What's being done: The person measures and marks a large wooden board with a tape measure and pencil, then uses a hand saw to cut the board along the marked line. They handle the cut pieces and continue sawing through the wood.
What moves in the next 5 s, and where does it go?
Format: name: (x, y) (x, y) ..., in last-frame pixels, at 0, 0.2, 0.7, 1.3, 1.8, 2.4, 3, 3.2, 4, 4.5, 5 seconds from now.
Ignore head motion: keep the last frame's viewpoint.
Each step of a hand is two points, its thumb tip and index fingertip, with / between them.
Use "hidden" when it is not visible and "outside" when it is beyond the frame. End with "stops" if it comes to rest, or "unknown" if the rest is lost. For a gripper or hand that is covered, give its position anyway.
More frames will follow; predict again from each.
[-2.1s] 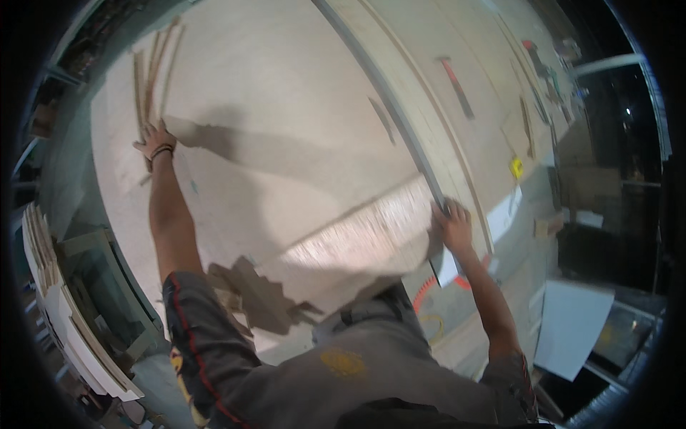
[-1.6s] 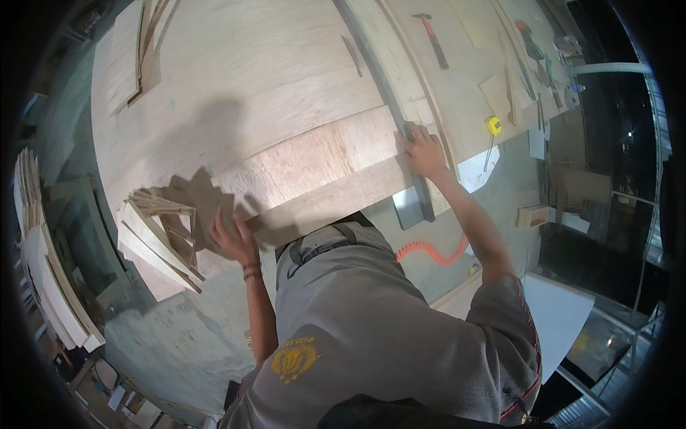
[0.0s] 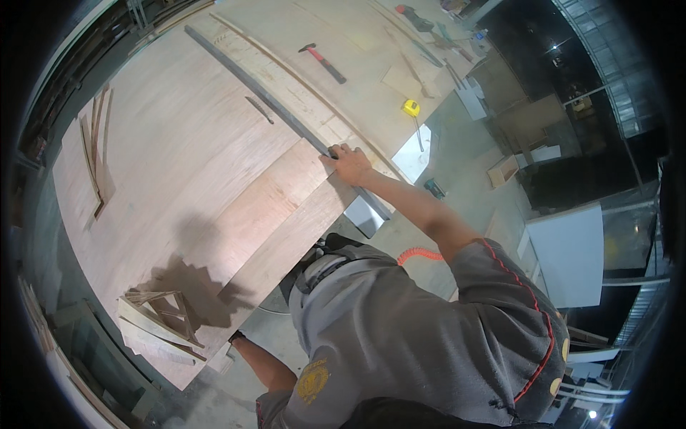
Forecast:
long narrow metal saw-like tool: hidden hidden hidden hidden hidden (471, 36) (395, 152) (383, 200) (366, 192) (360, 177) (357, 176)
left hand: (201, 307)/(202, 306) (203, 308)/(204, 308) (307, 317)/(301, 313) (342, 240)/(333, 243) (367, 250)/(359, 256) (361, 270)/(354, 276) (378, 187)/(364, 178) (355, 179)/(361, 178) (340, 173)/(351, 184) (319, 184)/(294, 177) (295, 214)/(265, 175)
right hand: (336, 169)/(320, 158) (338, 172)/(321, 159) (417, 112)/(417, 107) (448, 51)/(447, 53) (444, 42)/(444, 45) (479, 33)/(475, 34) (445, 171)/(439, 170) (420, 221)/(410, 206) (393, 218)/(375, 183) (379, 191)/(370, 183) (377, 185)/(369, 180)

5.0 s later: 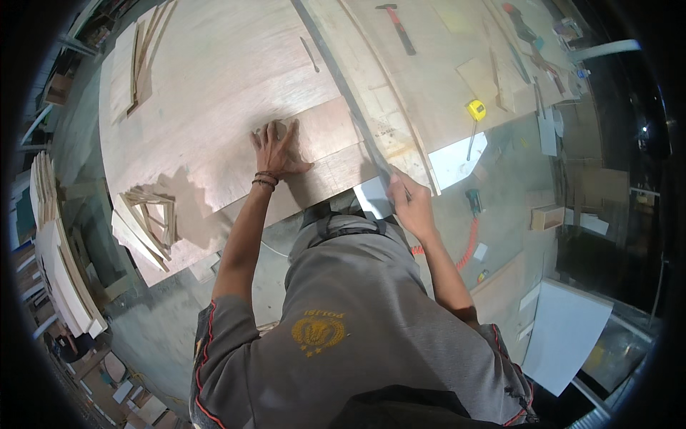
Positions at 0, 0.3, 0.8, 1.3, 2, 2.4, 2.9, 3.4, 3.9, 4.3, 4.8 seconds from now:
rectangular plywood board: (281, 152) (283, 151) (287, 149) (285, 149) (266, 134) (268, 133) (262, 124) (261, 119) (256, 112) (254, 104) (252, 99)
long narrow metal saw-like tool: (378, 159) (381, 153) (382, 159) (378, 150) (367, 125) (367, 128) (360, 113) (355, 103) (349, 92) (344, 82) (340, 75)
left hand: (310, 168)/(295, 120) (311, 169)/(295, 120) (317, 164)/(295, 121) (315, 164)/(298, 119) (308, 142)/(291, 101) (308, 143)/(292, 102) (305, 133)/(289, 94) (302, 126)/(286, 88) (298, 118)/(282, 80) (295, 110)/(279, 73) (293, 105)/(277, 69)
right hand: (394, 178)/(391, 167) (396, 175)/(398, 165) (395, 180)/(392, 166) (394, 179)/(389, 162) (382, 150)/(379, 135) (383, 154)/(380, 137) (376, 137)/(373, 122) (371, 124)/(368, 110) (365, 111)/(362, 97) (359, 100)/(356, 86) (353, 91)/(350, 80)

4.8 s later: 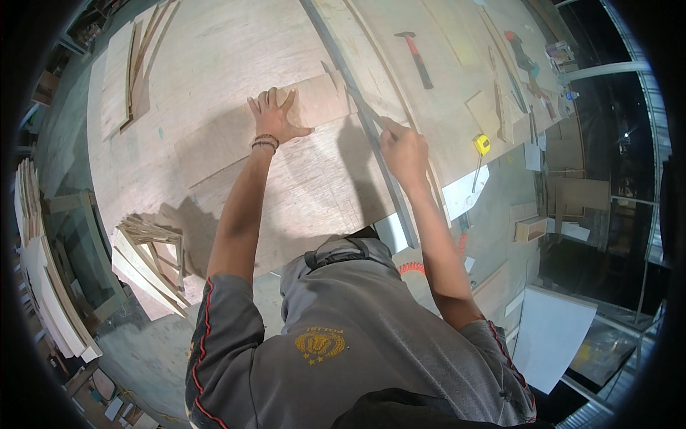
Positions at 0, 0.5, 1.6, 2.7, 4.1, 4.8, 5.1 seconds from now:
rectangular plywood board: (264, 123) (261, 114) (235, 144) (253, 173) (247, 177) (274, 175) (295, 171)
long narrow metal saw-like tool: (372, 114) (368, 103) (340, 48) (298, 117) (329, 190) (397, 198) (404, 190)
short plywood strip: hidden hidden (315, 41) (175, 156) stops
left hand: (308, 133)/(292, 92) (305, 125)/(289, 84) (280, 156)/(261, 114) (278, 190)/(256, 146) (326, 166)/(322, 171) (290, 196)/(276, 145) (316, 190)/(301, 140)
right hand: (386, 133)/(381, 120) (381, 120)/(376, 109) (356, 58)/(351, 54) (337, 155)/(325, 126) (346, 227)/(344, 233) (403, 226)/(397, 236) (416, 213)/(408, 225)

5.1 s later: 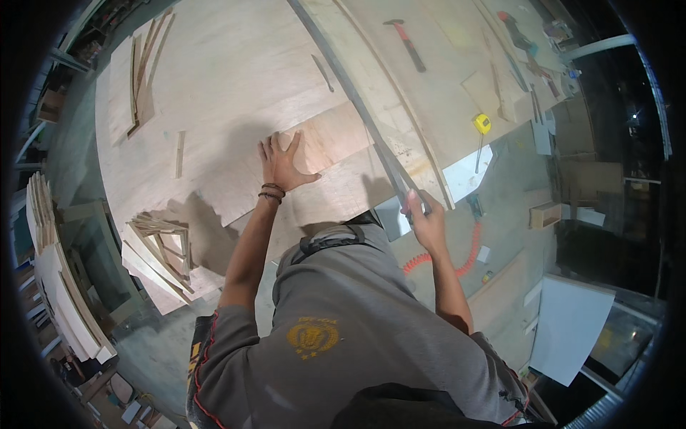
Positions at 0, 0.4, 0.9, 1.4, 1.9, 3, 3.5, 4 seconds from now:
rectangular plywood board: (292, 159) (293, 156) (288, 154) (288, 154) (288, 155) (275, 135) (270, 126) (264, 114)
long narrow metal saw-like tool: (399, 169) (402, 160) (398, 159) (389, 144) (395, 155) (382, 132) (376, 123) (368, 108)
left hand: (316, 178)/(298, 131) (316, 177)/(297, 129) (315, 174)/(299, 130) (314, 173)/(301, 130) (315, 172)/(301, 129) (304, 149)/(291, 107) (301, 142)/(287, 100) (294, 130)/(281, 90)
right hand: (411, 191)/(406, 205) (417, 175)/(410, 196) (413, 177)/(410, 196) (404, 161)/(403, 178) (413, 175)/(412, 195) (396, 148)/(395, 166) (389, 139)/(390, 158) (381, 123)/(381, 139)

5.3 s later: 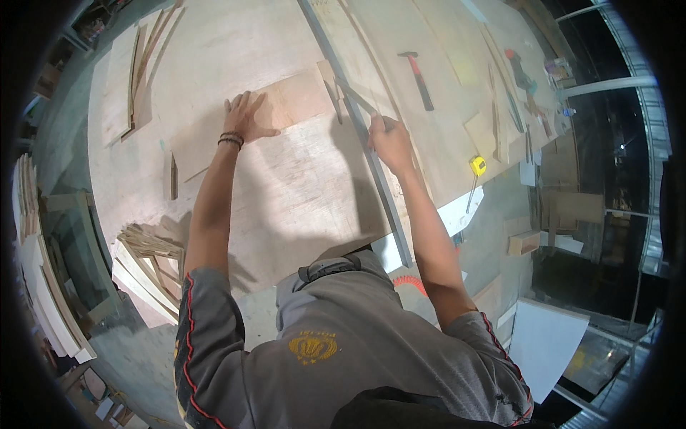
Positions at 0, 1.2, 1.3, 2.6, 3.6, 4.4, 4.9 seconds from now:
rectangular plywood board: (253, 120) (293, 199) (293, 197) (292, 171) (278, 150) (264, 133) (266, 119)
long narrow metal saw-like tool: (364, 105) (330, 187) (344, 192) (395, 186) (386, 164) (376, 139) (370, 126)
short plywood strip: (328, 79) (198, 227) stops
left hand: (275, 137)/(263, 95) (324, 214)/(312, 173) (326, 213)/(314, 172) (314, 188)/(307, 146) (305, 166)/(301, 123) (298, 148)/(293, 105) (294, 137)/(288, 94)
right hand: (375, 115)/(373, 131) (358, 212)/(359, 228) (374, 219)/(374, 236) (410, 207)/(404, 226) (396, 180)/(391, 192) (388, 154)/(384, 171) (379, 139)/(376, 148)

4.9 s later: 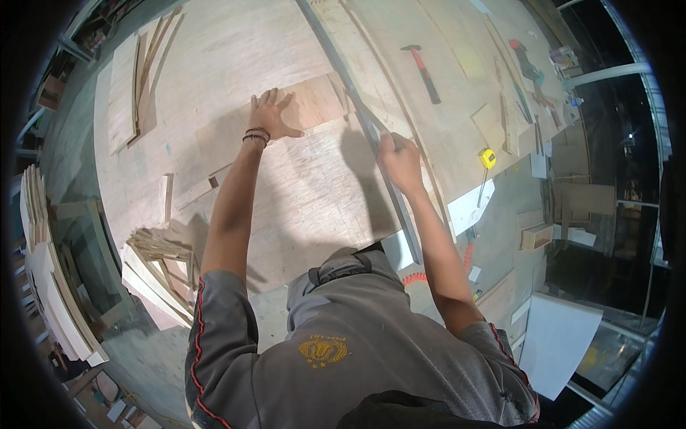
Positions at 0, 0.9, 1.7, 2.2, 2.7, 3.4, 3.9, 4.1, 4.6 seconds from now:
rectangular plywood board: (270, 120) (277, 191) (306, 194) (310, 192) (306, 184) (294, 157) (291, 149) (292, 146) (288, 138)
long narrow metal saw-like tool: (374, 121) (339, 58) (337, 185) (406, 203) (404, 195) (393, 168) (391, 161) (390, 158) (385, 149)
short plywood strip: hidden (314, 48) (195, 175) stops
left hand: (299, 136)/(290, 94) (313, 217)/(310, 171) (324, 218)/(315, 173) (325, 214)/(315, 169) (320, 205)/(312, 161) (311, 180)/(301, 136) (307, 174)/(299, 129) (306, 172)/(298, 127) (301, 164)/(294, 119)
right hand: (383, 134)/(382, 143) (342, 64)/(348, 73) (363, 211)/(363, 218) (424, 229)/(417, 244) (420, 217)/(413, 231) (404, 187)/(401, 201) (401, 179)/(397, 193) (400, 177)/(396, 191) (397, 165)/(393, 175)

